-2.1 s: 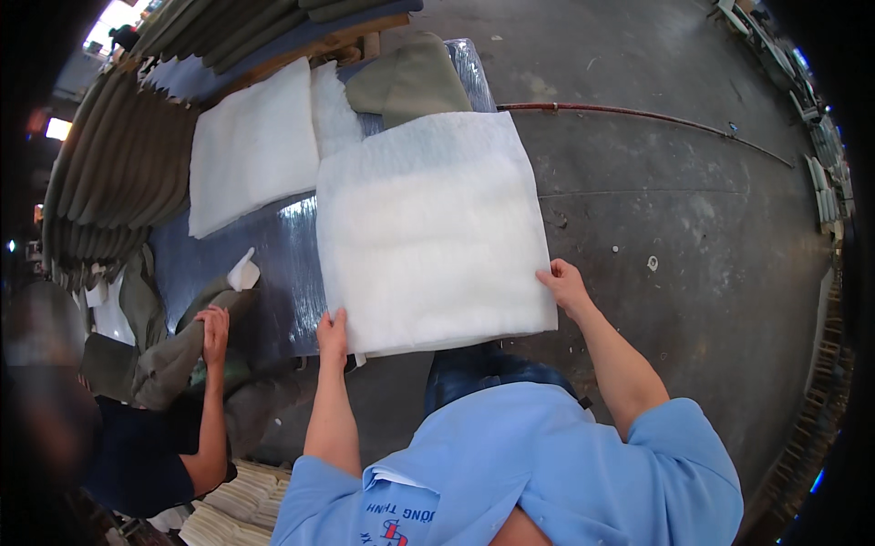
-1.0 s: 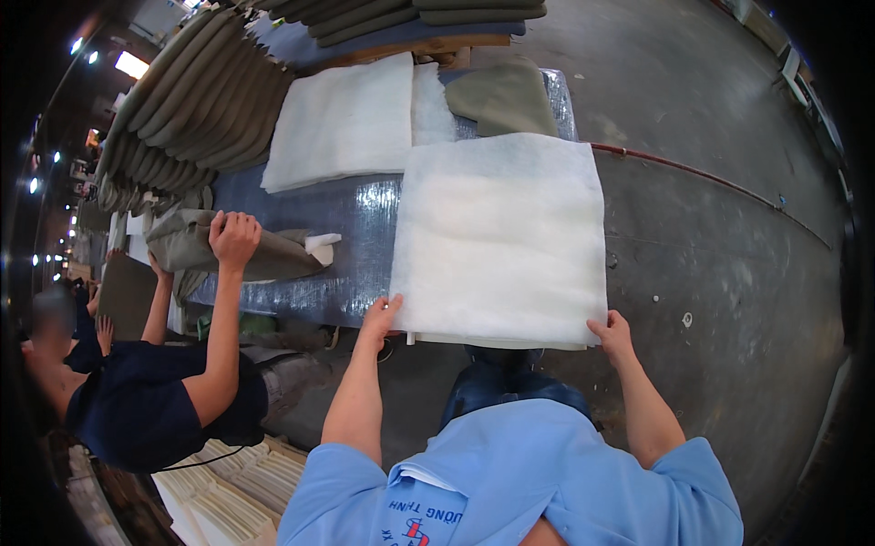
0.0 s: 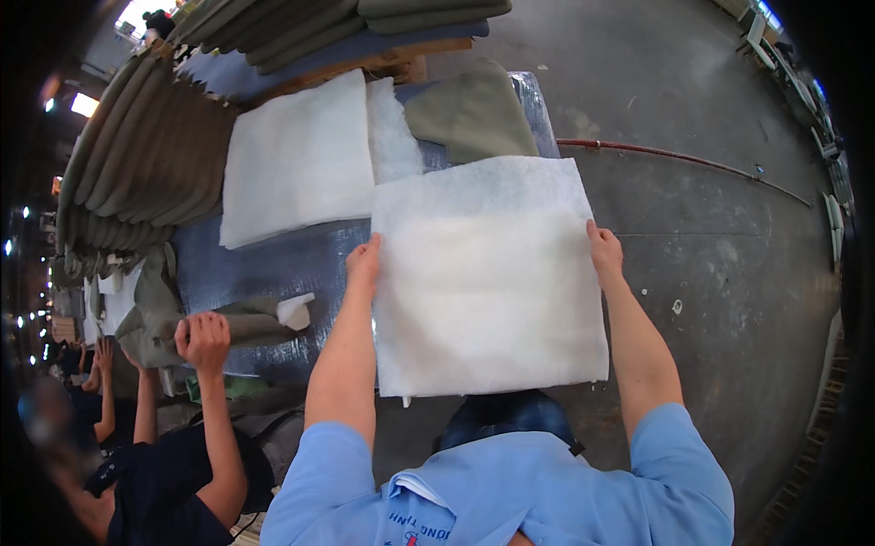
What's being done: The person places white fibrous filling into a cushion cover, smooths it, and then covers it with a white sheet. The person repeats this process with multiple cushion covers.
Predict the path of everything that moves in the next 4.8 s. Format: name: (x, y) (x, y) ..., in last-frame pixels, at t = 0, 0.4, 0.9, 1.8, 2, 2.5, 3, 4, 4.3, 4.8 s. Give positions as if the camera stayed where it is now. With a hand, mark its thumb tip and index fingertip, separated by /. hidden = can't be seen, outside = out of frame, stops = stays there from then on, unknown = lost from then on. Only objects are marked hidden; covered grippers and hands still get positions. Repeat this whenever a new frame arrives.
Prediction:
left hand: (377, 231)/(381, 242) (375, 241)/(377, 248) (370, 246)/(374, 253) (372, 233)/(379, 245) (359, 254)/(380, 267) (381, 269)/(387, 277) (389, 282)/(394, 291) (387, 303)/(395, 310) (377, 312)/(387, 321) (386, 324)/(392, 336)
right hand: (589, 220)/(588, 236) (599, 222)/(599, 232) (599, 225)/(596, 234) (584, 209)/(579, 224) (599, 222)/(585, 233) (597, 235)/(594, 248) (602, 249)/(597, 268) (602, 276)/(602, 289) (613, 278)/(600, 287) (603, 293)/(597, 304)

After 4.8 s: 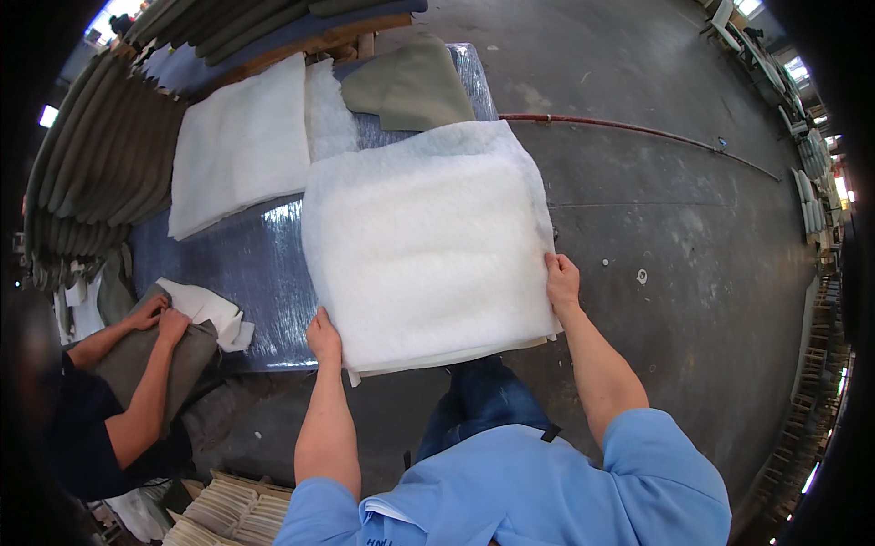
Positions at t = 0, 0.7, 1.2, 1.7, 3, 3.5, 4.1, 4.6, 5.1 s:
left hand: (320, 304)/(329, 317) (324, 328)/(332, 334) (320, 340)/(331, 341) (313, 336)/(329, 343) (307, 299)/(322, 311) (313, 281)/(325, 288) (309, 249)/(319, 259) (310, 255)/(321, 260) (309, 217)/(318, 226)
right hand: (547, 251)/(543, 264) (561, 279)/(562, 289) (568, 280)/(551, 293) (561, 285)/(560, 301) (571, 250)/(561, 266) (554, 241)/(554, 256) (546, 199)/(537, 212) (547, 205)/(543, 216) (529, 170)/(526, 186)

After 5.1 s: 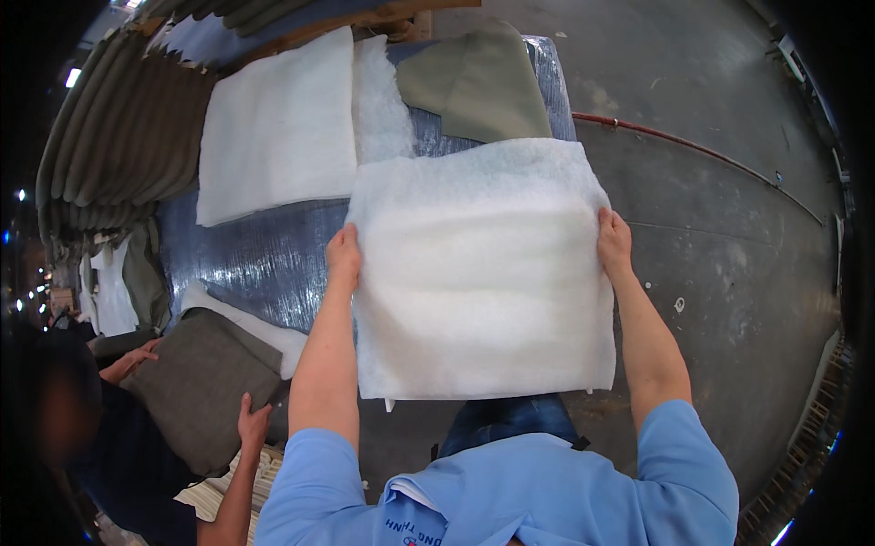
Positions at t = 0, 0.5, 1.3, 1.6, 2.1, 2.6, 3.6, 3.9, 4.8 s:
left hand: (353, 221)/(362, 228) (330, 249)/(352, 261) (358, 296)/(374, 307) (366, 294)/(374, 301) (348, 326)/(367, 339) (346, 327)/(363, 334) (356, 229)/(367, 241) (356, 220)/(363, 230) (394, 344)/(372, 327)
right hand: (602, 204)/(594, 217) (619, 217)/(595, 225) (569, 280)/(591, 244) (457, 359)/(446, 322) (454, 359)/(444, 323) (454, 358)/(442, 322) (456, 363)/(446, 327) (458, 365)/(447, 329) (525, 385)/(535, 354)

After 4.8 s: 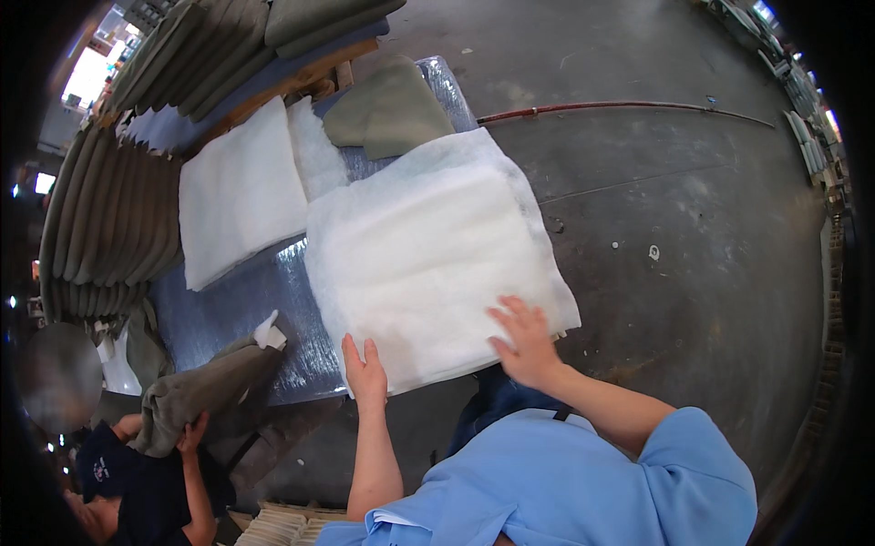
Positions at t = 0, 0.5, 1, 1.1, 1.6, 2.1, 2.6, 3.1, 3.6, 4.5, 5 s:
left hand: (368, 341)/(348, 334) (358, 345)/(348, 340) (342, 355)/(344, 345) (332, 363)/(333, 354) (347, 362)/(354, 362) (367, 358)/(367, 358) (347, 364)/(350, 362) (363, 346)/(382, 352) (352, 328)/(360, 330) (337, 308)/(348, 310) (333, 309)/(339, 307)
right hand: (492, 343)/(490, 311) (564, 278)/(563, 285) (547, 278)/(540, 286) (564, 278)/(557, 284) (569, 282)/(564, 292) (550, 289)/(546, 295) (559, 297)/(560, 283) (534, 295)/(545, 289) (520, 266)/(543, 251) (533, 206)/(527, 218) (525, 208)/(521, 219)

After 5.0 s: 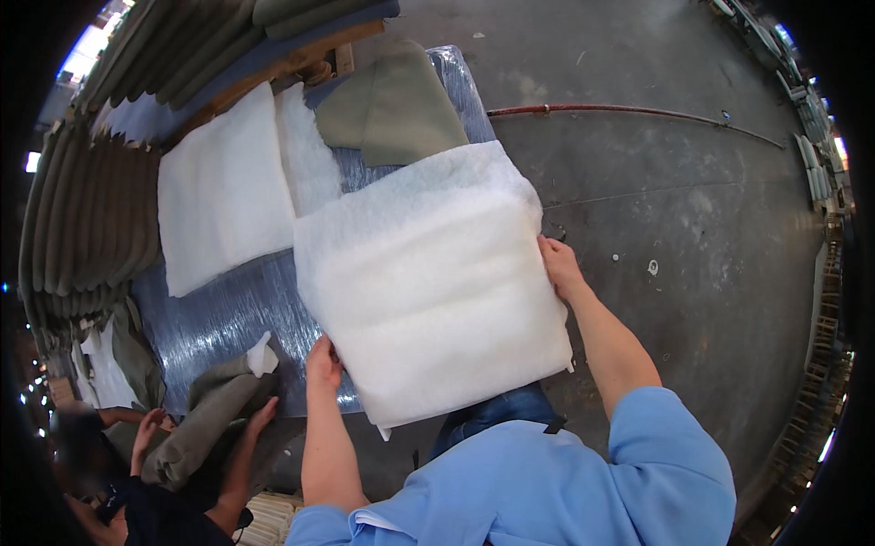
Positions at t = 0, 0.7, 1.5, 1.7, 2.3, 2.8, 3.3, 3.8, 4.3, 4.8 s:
left hand: (327, 327)/(334, 324) (322, 295)/(329, 297) (306, 241)/(306, 239) (312, 243)/(312, 241) (365, 266)/(353, 252) (311, 242)/(320, 241) (315, 293)/(325, 292) (323, 289)/(328, 295) (311, 315)/(319, 310) (318, 292)/(337, 299)
right hand: (539, 233)/(533, 243) (524, 203)/(521, 213) (503, 166)/(503, 161) (500, 173)/(501, 168) (439, 240)/(432, 216) (434, 180)/(440, 189) (525, 186)/(522, 201) (526, 190)/(527, 206) (568, 203)/(556, 203) (531, 209)/(523, 224)

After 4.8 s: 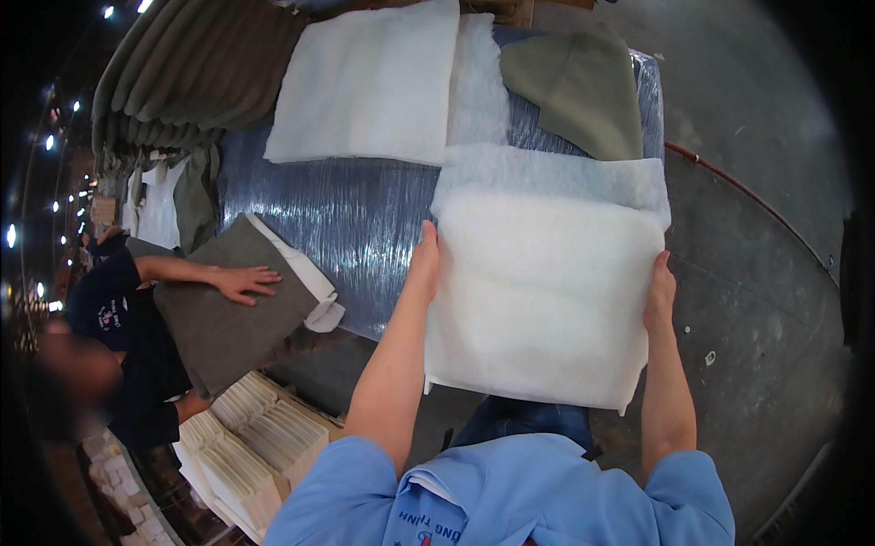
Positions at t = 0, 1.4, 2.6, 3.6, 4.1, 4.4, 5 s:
white fibrous batting sheet: (547, 276) (542, 275) (571, 285) (587, 279) stops
left hand: (426, 221)/(438, 236) (423, 291)/(437, 296) (624, 387)/(641, 361) (594, 425)/(616, 403) (625, 344)/(636, 324) (619, 354)/(626, 320) (614, 365)/(624, 318)
right hand: (664, 249)/(645, 256) (649, 323)/(630, 323) (616, 341)/(613, 339) (622, 313)/(616, 317) (620, 310)/(613, 311) (619, 341)/(614, 341) (618, 354)/(610, 354)

